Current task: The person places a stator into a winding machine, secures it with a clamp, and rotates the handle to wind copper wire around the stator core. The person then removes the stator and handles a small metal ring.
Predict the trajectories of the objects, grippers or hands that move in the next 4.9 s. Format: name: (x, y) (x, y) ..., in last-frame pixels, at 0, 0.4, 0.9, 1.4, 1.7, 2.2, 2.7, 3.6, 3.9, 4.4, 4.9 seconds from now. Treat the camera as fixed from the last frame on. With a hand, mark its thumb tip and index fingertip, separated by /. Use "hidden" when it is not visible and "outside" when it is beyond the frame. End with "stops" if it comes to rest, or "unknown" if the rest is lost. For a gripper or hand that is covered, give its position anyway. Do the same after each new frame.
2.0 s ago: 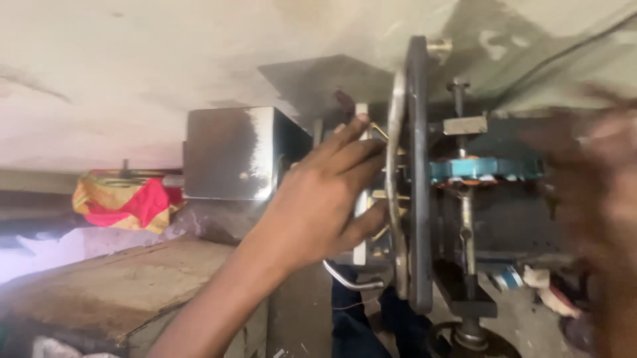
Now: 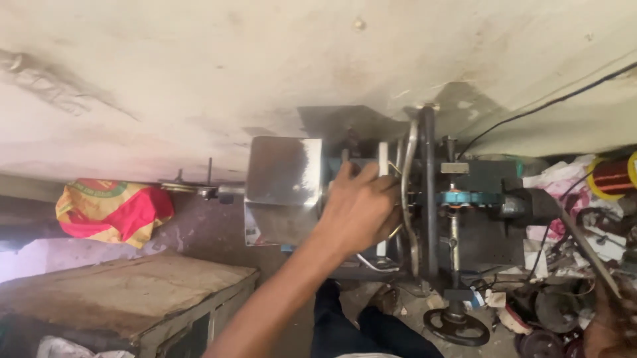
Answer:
long steel lever handle: (589, 254) (588, 248) (599, 196) (577, 158) (588, 157) (588, 157) (588, 157) (590, 260) (583, 259) (580, 262) (573, 269)
teal stator with copper coils: (468, 200) (468, 200) (468, 200) (468, 200) (468, 200) (454, 202) (453, 211) (576, 313) (576, 313) (576, 313) (544, 237)
steel bar with brass wire guides: (386, 199) (384, 199) (386, 198) (382, 195) (387, 192) (389, 190) (388, 192) (366, 193) (369, 190) (372, 185) (372, 185)
left hand: (393, 212)/(390, 200) (391, 217)/(386, 205) (391, 219)/(389, 211) (388, 218)/(389, 201) (392, 215)/(391, 201) (390, 213)/(389, 201) (389, 217)/(390, 196) (388, 224)/(389, 191) (386, 222)/(390, 183) (518, 200)/(529, 151) (458, 191)/(460, 183)
right hand: (625, 294)/(623, 287) (604, 310)/(610, 300) outside outside (530, 157)/(522, 141) (482, 181)/(477, 165) (489, 181)/(496, 159) (625, 312)/(621, 319) (619, 320)/(607, 322) (591, 300)/(592, 297) (524, 299)/(564, 289)

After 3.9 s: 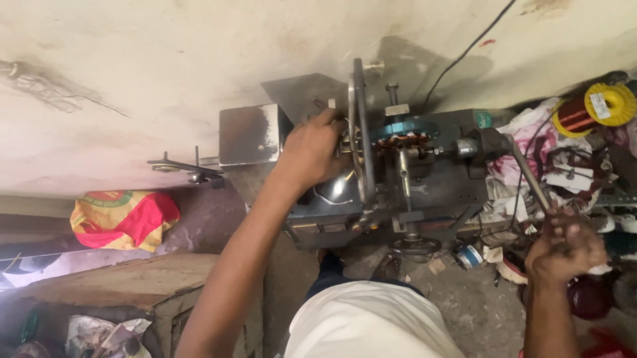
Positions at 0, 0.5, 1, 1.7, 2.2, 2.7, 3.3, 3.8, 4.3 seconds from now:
long steel lever handle: (530, 179) (534, 185) (527, 193) stops
clamp handwheel: (414, 246) (414, 246) (414, 246) (425, 241) (426, 244) (438, 245) (436, 242) (446, 235) hidden
teal stator with copper coils: (403, 134) (403, 134) (445, 127) (441, 126) (442, 132) (460, 137) (458, 125) (473, 101) (466, 107)
hex-head clamp bolt: (392, 87) (392, 87) (392, 87) (392, 87) (392, 87) (392, 87) (392, 87) (392, 87) (412, 97)
left hand: (344, 160)/(344, 126) (436, 112)/(439, 68) (404, 126)/(406, 120) (416, 135)/(419, 119) (414, 138)/(416, 122) (433, 141)/(419, 123) (413, 138)/(407, 121) (428, 136)/(419, 118) (411, 143)/(414, 136)
right hand: (569, 228)/(559, 233) (550, 221)/(552, 220) (499, 236)/(534, 221) (445, 242)/(419, 227) (418, 245)/(451, 225) (401, 256)/(460, 236) (426, 254)/(470, 232) (519, 104)/(513, 98) (420, 96)/(414, 108)

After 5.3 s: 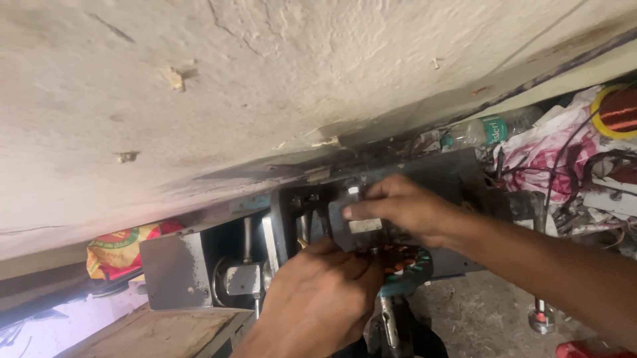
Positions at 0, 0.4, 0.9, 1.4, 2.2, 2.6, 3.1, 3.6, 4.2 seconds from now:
teal stator with copper coils: (400, 268) (401, 270) (401, 268) (392, 265) (395, 258) (399, 261) (396, 263) (394, 265) (377, 303)
hex-head clamp bolt: (354, 191) (358, 188) (362, 185) (353, 189) (353, 185) (358, 186) (354, 189) (352, 193) (321, 198)
left hand: (353, 287)/(367, 281) (353, 284)/(365, 282) (352, 302)/(367, 279) (345, 297)/(359, 279) (348, 293)/(363, 265) (354, 288)/(368, 269) (352, 290)/(364, 272) (354, 286)/(364, 270) (359, 293)/(379, 238)
right hand: (354, 213)/(358, 212) (361, 203)/(350, 210) (359, 209)/(367, 210) (360, 199)/(360, 202) (357, 198)/(355, 193) (358, 204)/(353, 166) (357, 207)/(354, 170) (354, 208)/(354, 169) outside

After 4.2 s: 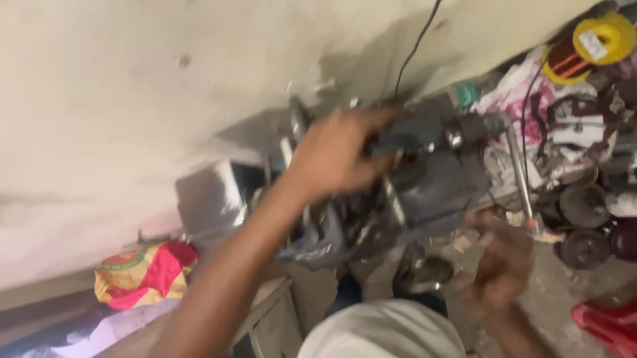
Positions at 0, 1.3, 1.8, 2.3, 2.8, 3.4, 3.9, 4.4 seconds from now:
long steel lever handle: (521, 177) (521, 177) (553, 179) (500, 107) (496, 101) (484, 82) stops
teal stator with copper coils: (400, 161) (381, 181) (395, 173) (364, 174) (364, 174) (359, 173) (362, 174) (365, 167)
steel bar with brass wire guides: (293, 174) (293, 174) (293, 174) (293, 174) (312, 192) (332, 191) stops
left hand: (385, 159)/(400, 110) (384, 159)/(386, 148) (373, 168)/(397, 149) (325, 154)/(334, 140) (313, 204)/(311, 184) (316, 200)/(313, 186) (315, 201)/(314, 179) (321, 208)/(318, 191)
right hand: (448, 249)/(479, 212) (491, 252)/(481, 246) (576, 227)/(582, 228) (496, 63)/(520, 51) (483, 51)/(503, 45) (364, 156)/(384, 116) (366, 169)/(383, 127) (392, 140)/(396, 107)

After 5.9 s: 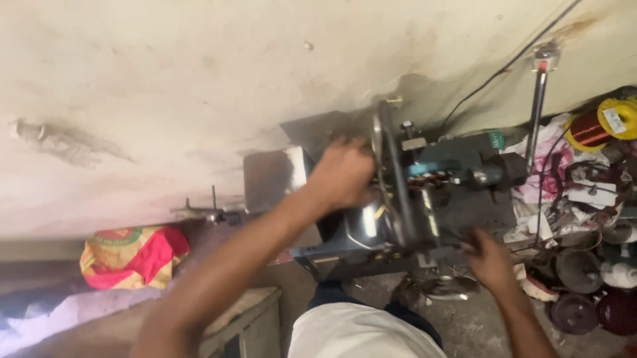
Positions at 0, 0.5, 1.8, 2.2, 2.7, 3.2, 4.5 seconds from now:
steel bar with brass wire guides: (366, 189) (359, 187) (363, 186) (366, 185) (366, 189) (366, 188) (368, 202)
left hand: (369, 201)/(360, 182) (367, 201)/(361, 184) (366, 201)/(367, 190) (361, 201)/(364, 190) (371, 204)/(374, 189) (374, 203)/(367, 191) (353, 180)/(366, 171)

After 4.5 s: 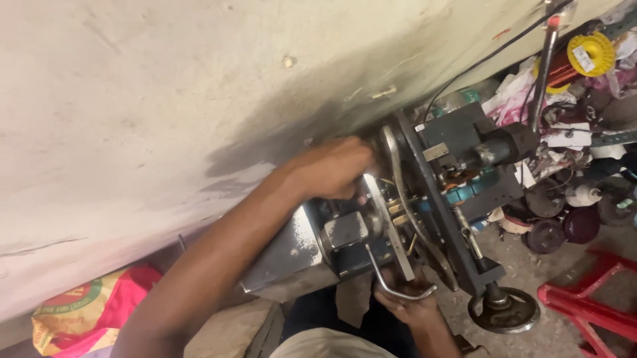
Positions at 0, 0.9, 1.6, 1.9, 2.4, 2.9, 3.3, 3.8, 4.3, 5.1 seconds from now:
steel bar with brass wire guides: (388, 224) (385, 225) (385, 221) (385, 221) (381, 214) (382, 218) (381, 220) (376, 213) (378, 216) (371, 220)
small steel spanner: hidden (419, 257) (392, 204) (387, 182) (391, 203) (394, 222) (391, 218) (387, 214) hidden hidden
left hand: (358, 194)/(370, 178) (356, 201)/(380, 188) (357, 198)/(374, 182) (357, 194)/(371, 179) (355, 194)/(374, 180) (355, 198)/(375, 178) (355, 194)/(374, 179) (352, 199)/(381, 176) (353, 191)/(379, 172) (390, 247)/(378, 208)
right hand: (406, 290)/(395, 267) (451, 279)/(455, 252) (407, 233)/(406, 199) (405, 202)/(408, 175) (400, 213)/(403, 173) (416, 248)/(418, 224) (390, 191)/(393, 155) (407, 254)/(412, 208) (387, 212)/(389, 143) unknown

